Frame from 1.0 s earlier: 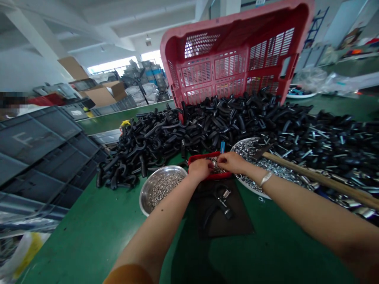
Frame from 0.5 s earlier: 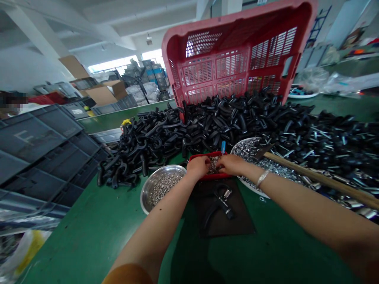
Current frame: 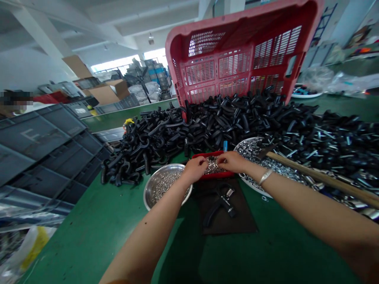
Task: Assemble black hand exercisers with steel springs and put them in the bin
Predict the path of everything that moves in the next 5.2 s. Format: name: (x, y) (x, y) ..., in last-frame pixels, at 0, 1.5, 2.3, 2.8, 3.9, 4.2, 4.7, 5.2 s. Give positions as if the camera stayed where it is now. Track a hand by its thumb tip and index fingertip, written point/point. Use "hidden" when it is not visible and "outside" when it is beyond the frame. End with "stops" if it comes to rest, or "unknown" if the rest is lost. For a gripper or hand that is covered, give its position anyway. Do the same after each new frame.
black hand exerciser with spring: (220, 204) (224, 203) (226, 203) (225, 206) (224, 205) (224, 201) (224, 197) (218, 197)
small blue-handled tool: (225, 147) (225, 147) (225, 147) (225, 147) (225, 147) (225, 147) (224, 146) (231, 169)
left hand: (208, 163)/(208, 167) (231, 206)/(220, 188) (237, 220)/(219, 183) (231, 222)/(220, 192) (218, 193)/(209, 182) (228, 214)/(212, 181) (226, 208)/(211, 178) (229, 212)/(211, 178)
right hand: (220, 164)/(218, 164) (240, 187)/(231, 188) (244, 198)/(231, 187) (244, 200)/(232, 190) (233, 191)/(232, 194) (231, 187)/(233, 188) (222, 151)/(225, 145) (222, 174)/(226, 171)

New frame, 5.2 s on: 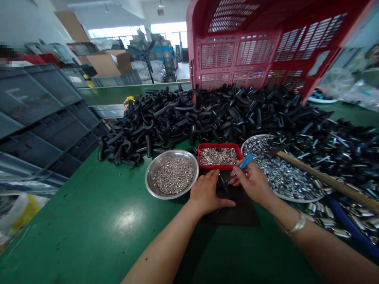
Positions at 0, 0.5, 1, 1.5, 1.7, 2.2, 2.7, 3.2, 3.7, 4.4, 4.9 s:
black hand exerciser with spring: (223, 189) (225, 192) (226, 194) (224, 197) (225, 198) (224, 198) (224, 197) (224, 197) (214, 209) stops
small blue-handled tool: (245, 163) (249, 172) (253, 168) (241, 170) (233, 163) (250, 173) (239, 175) (257, 138) (223, 146) stops
left hand: (235, 205)/(218, 170) (218, 184)/(218, 170) (218, 184)/(218, 170) (219, 185)/(219, 171) (218, 185)/(219, 171) (218, 184)/(218, 170) (219, 185)/(219, 171) (220, 185)/(220, 172) (174, 180)/(173, 179) (173, 172)/(173, 172) (172, 171)/(173, 170)
right hand: (234, 166)/(237, 165) (233, 177)/(239, 174) (237, 173)/(242, 169) (229, 177)/(230, 171) (226, 173)/(227, 168) (236, 179)/(239, 176) (231, 181)/(234, 178) (236, 149)/(239, 143) (191, 163)/(191, 163) (183, 168)/(182, 168) (183, 169)/(180, 171)

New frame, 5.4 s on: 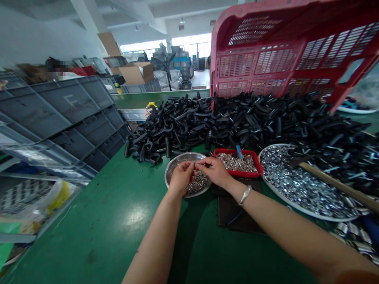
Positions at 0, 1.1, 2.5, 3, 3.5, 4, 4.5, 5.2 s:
black hand exerciser with spring: (235, 211) (235, 211) (235, 211) (235, 211) (239, 199) (240, 199) (242, 200) (239, 202)
left hand: (195, 163)/(195, 165) (199, 163)/(197, 165) (194, 168)/(194, 169) (191, 168)/(191, 168) (226, 186)/(228, 186) (226, 186)/(227, 187) (230, 187)/(231, 189) (216, 172)/(215, 177)
right hand: (197, 165)/(194, 164) (201, 167)/(201, 168) (228, 171)/(228, 172) (256, 185)/(254, 187) (258, 188)/(256, 189) (258, 189)/(257, 190) (259, 193)/(252, 191) (237, 182)/(235, 183)

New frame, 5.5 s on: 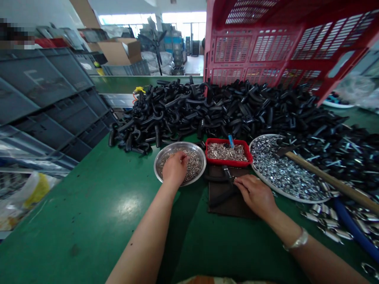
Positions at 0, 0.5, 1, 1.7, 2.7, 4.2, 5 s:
black hand exerciser with spring: (227, 188) (226, 187) (228, 186) (225, 190) (230, 191) (236, 188) (238, 188)
wooden-handled hammer: (328, 178) (328, 178) (328, 178) (328, 178) (328, 178) (336, 180) (307, 208)
left hand: (186, 157)/(186, 158) (222, 175)/(224, 175) (220, 177)/(219, 178) (220, 179)/(218, 181) (230, 178)/(229, 178) (232, 187)/(237, 181) (231, 202)/(238, 183)
right hand: (237, 183)/(235, 182) (236, 183)/(235, 183) (235, 180)/(236, 181) (235, 182)/(230, 179) (244, 197)/(233, 182) (339, 192)/(333, 185) (319, 226)/(307, 198)

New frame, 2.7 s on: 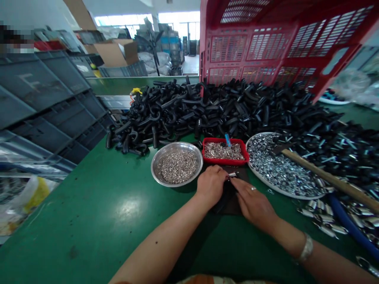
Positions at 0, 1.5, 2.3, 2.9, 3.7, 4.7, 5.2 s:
black hand exerciser with spring: (227, 189) (236, 186) (237, 187) (236, 188) (229, 190) (155, 196) (155, 196)
wooden-handled hammer: (326, 175) (327, 176) (298, 203) (298, 204) (279, 202) (345, 186) (345, 186)
left hand: (226, 177)/(226, 177) (228, 185)/(233, 180) (228, 200)/(234, 182) (224, 198)/(235, 182) (223, 196)/(221, 176) unknown
right hand: (240, 195)/(229, 180) (333, 188)/(327, 181) (312, 222)/(301, 194) (315, 223)/(295, 199) (298, 218)/(280, 194) (343, 170)/(340, 168) (355, 154)/(356, 149)

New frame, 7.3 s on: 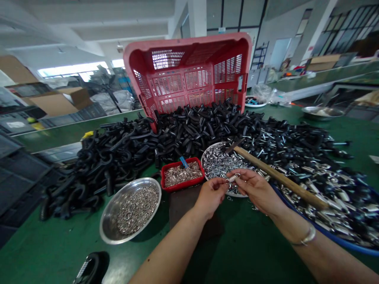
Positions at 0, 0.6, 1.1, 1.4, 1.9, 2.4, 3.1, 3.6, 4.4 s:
steel coil spring: (233, 179) (220, 186) (217, 183) (215, 184) (226, 182) (224, 180) (233, 176) (209, 187) (189, 187)
small metal eye nut: (228, 184) (216, 191) (210, 187) (211, 190) (223, 189) (220, 188) (230, 183) (204, 198) (185, 194)
black plastic exerciser handle: hidden hidden hidden hidden (202, 148) (199, 149) (185, 181) (198, 229) (186, 212)
left hand: (232, 183)/(229, 184) (217, 191)/(214, 187) (212, 190)/(209, 186) (213, 195)/(210, 187) (201, 151)/(203, 145) (198, 155)/(200, 145) (178, 159)/(193, 163) (181, 197)/(201, 207) (185, 197)/(191, 198)
right hand: (236, 179)/(232, 173) (223, 187)/(220, 182) (213, 186)/(215, 168) (215, 187)/(214, 175) (226, 182)/(223, 176) (222, 183)/(220, 177) (234, 175)/(235, 166) (207, 190)/(207, 180) (189, 190)/(187, 181)

